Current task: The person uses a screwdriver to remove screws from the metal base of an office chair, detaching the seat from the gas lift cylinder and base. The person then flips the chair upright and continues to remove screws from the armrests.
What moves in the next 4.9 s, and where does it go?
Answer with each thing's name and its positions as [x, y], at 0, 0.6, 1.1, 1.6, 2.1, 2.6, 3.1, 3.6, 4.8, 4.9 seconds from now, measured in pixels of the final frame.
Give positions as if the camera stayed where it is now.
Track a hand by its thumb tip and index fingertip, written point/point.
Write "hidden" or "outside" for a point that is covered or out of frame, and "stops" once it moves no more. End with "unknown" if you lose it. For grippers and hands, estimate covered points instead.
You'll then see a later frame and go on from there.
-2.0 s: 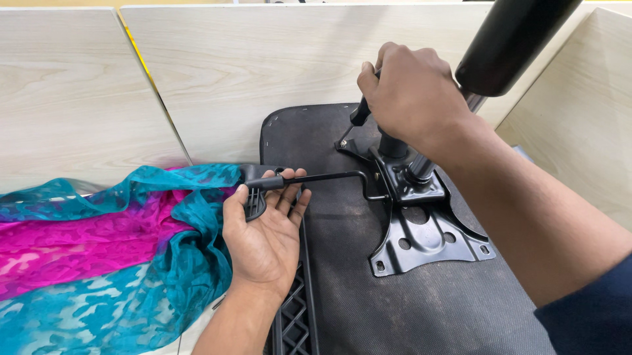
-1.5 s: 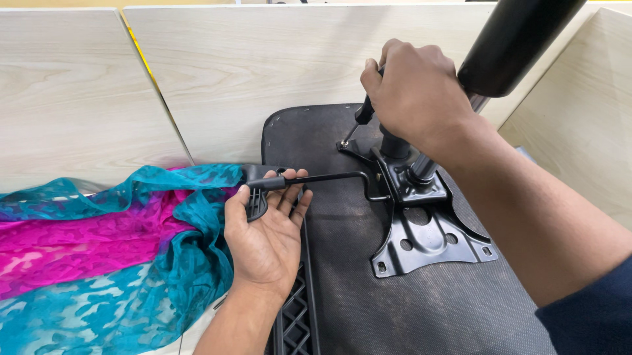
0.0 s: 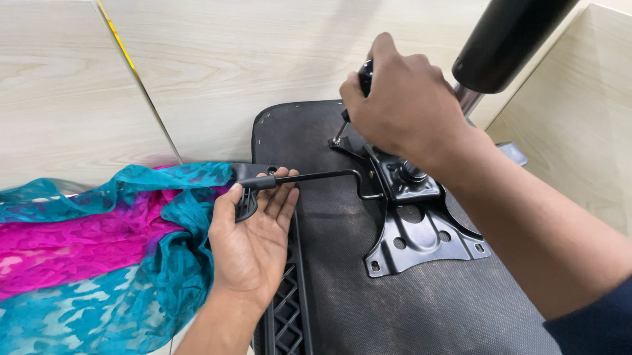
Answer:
black-handled screwdriver: [353, 105] [355, 116] [357, 112] [355, 111] [354, 112] [343, 125] [360, 169] [377, 195] [399, 238] [400, 236]
black chair mechanism with gas lift cylinder: [412, 176] [406, 187] [411, 181] [411, 181] [412, 182] [400, 204] [420, 175] stops
left hand: [236, 187]/[271, 178] [247, 191]/[271, 182] [249, 193]/[272, 186] [248, 193]/[271, 184] [247, 193]/[272, 184] [250, 195]/[272, 189] [169, 160]/[169, 154] [307, 118]/[305, 122] [332, 139]/[345, 133] [335, 138]/[345, 135]
right hand: [351, 81]/[381, 71] [348, 91]/[383, 88] [356, 77]/[378, 68] [359, 77]/[380, 66] [353, 77]/[380, 73] [349, 118]/[368, 114] [366, 185]/[374, 177] [394, 236]/[391, 194] [419, 258]/[430, 232] [420, 256]/[431, 231]

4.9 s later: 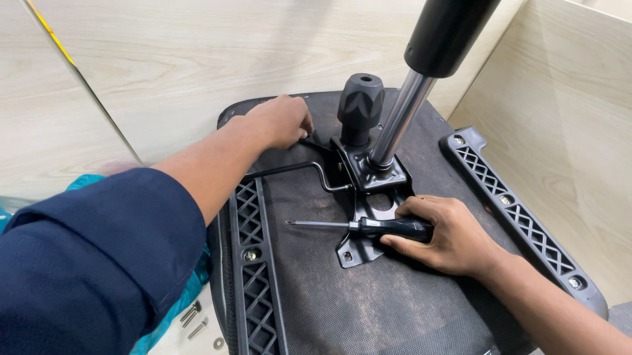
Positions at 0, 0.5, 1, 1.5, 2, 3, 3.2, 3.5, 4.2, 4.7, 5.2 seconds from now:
black-handled screwdriver: [367, 227] [368, 214] [370, 211] stops
left hand: [298, 136]/[308, 132] [305, 136]/[301, 133] [307, 136]/[304, 134] [309, 134]/[308, 131] [309, 130]/[306, 132] [307, 133]/[301, 137] stops
right hand: [388, 243]/[396, 219] [387, 229]/[390, 207] [388, 225]/[391, 208] [388, 224]/[393, 207] stops

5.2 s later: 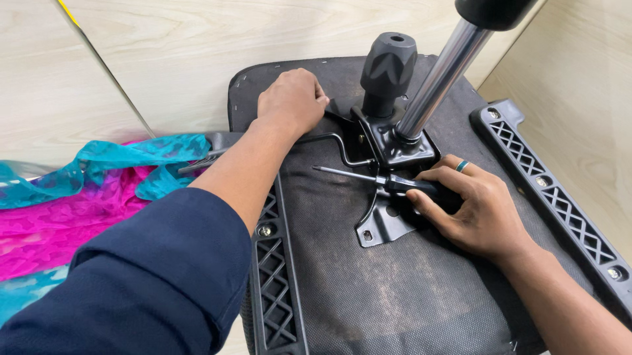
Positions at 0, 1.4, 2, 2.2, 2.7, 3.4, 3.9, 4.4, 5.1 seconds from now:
left hand: [322, 99]/[321, 104] [329, 99]/[319, 101] [331, 97]/[320, 102] [327, 96]/[324, 94] [329, 94]/[323, 98] [329, 92]/[322, 92] [334, 93]/[322, 91] [326, 96]/[322, 101] [335, 90]/[322, 91]

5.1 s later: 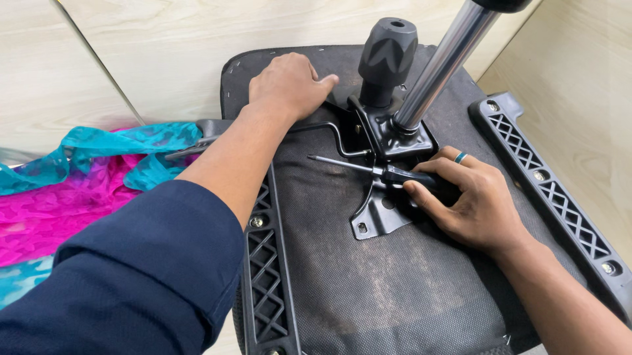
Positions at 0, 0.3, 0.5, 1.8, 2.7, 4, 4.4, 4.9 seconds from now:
left hand: [329, 84]/[315, 85] [325, 88]/[311, 95] [323, 85]/[315, 84] [321, 91]/[315, 93] [323, 91]/[318, 93] [325, 63]/[302, 81] [331, 73]/[311, 91] [313, 143]/[292, 154]

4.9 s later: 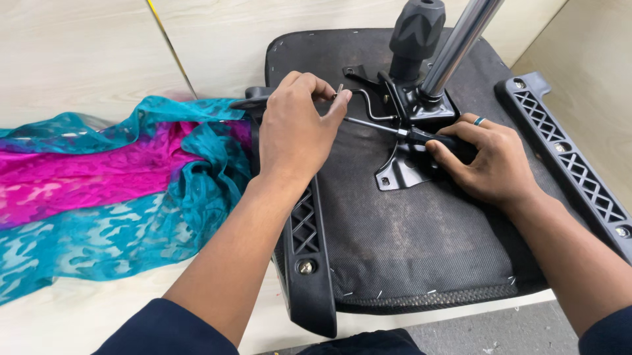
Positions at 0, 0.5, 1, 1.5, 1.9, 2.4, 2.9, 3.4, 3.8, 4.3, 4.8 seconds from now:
black-handled screwdriver: [413, 135] [404, 138] [396, 150] [364, 152] [352, 152] [348, 152] [347, 152] [330, 162] stops
black chair mechanism with gas lift cylinder: [430, 95] [430, 95] [430, 95] [430, 95] [430, 95] [430, 95] [430, 95] [430, 95] [430, 95] [430, 95] [404, 120]
silver screw: [339, 91] [303, 152] [257, 172] [244, 212] [239, 229] [239, 236] hidden hidden hidden hidden hidden
left hand: [346, 96]/[327, 106] [300, 157]/[289, 151] [261, 177]/[252, 177] [251, 216]/[242, 216] [238, 234]/[236, 229] [239, 239]/[238, 231] [240, 237]/[237, 229] [241, 202]/[242, 195] [269, 182]/[274, 176] [311, 183]/[316, 175] [324, 187]/[330, 178]
right hand: [429, 147]/[440, 137] [417, 156]/[431, 142] [407, 165]/[418, 154] [370, 176]/[385, 156] [353, 184]/[357, 162] [351, 181]/[354, 161] [349, 181]/[353, 162] [375, 159]/[370, 154] [381, 160]/[376, 155] [389, 136]/[430, 110] [395, 86]/[406, 73]

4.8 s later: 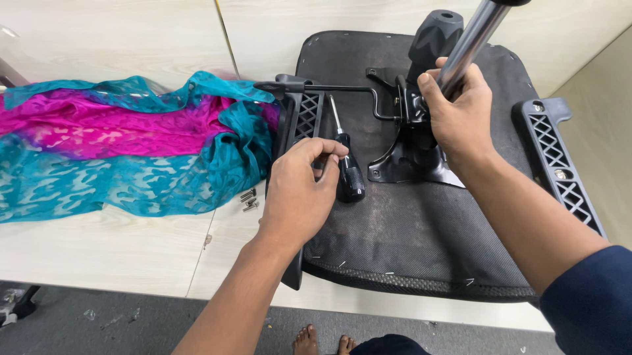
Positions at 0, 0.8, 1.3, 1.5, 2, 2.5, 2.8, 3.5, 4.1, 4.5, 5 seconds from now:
black chair mechanism with gas lift cylinder: [427, 111] [450, 110] [463, 115] [470, 114] [507, 100] [478, 101] [468, 106] [498, 108] [545, 123] [624, 141] [415, 168]
left hand: [335, 158]/[342, 151] [389, 192]/[384, 175] [384, 176]/[380, 166] [404, 163]/[394, 155] [454, 150]/[457, 160] [437, 153]/[430, 171] [431, 153]/[425, 173] [428, 153]/[424, 187] [452, 161]/[444, 202] [464, 158]/[453, 208] [377, 159]/[376, 213]
right hand: [423, 77]/[437, 66] [445, 39]/[443, 76] [461, 37]/[458, 70] [464, 32]/[465, 60] [460, 19]/[457, 48] [435, 81]/[459, 97] [422, 107]/[467, 110] [445, 57]/[447, 84] [468, 48]/[473, 87] [480, 21]/[499, 67] [358, 12]/[382, 56]

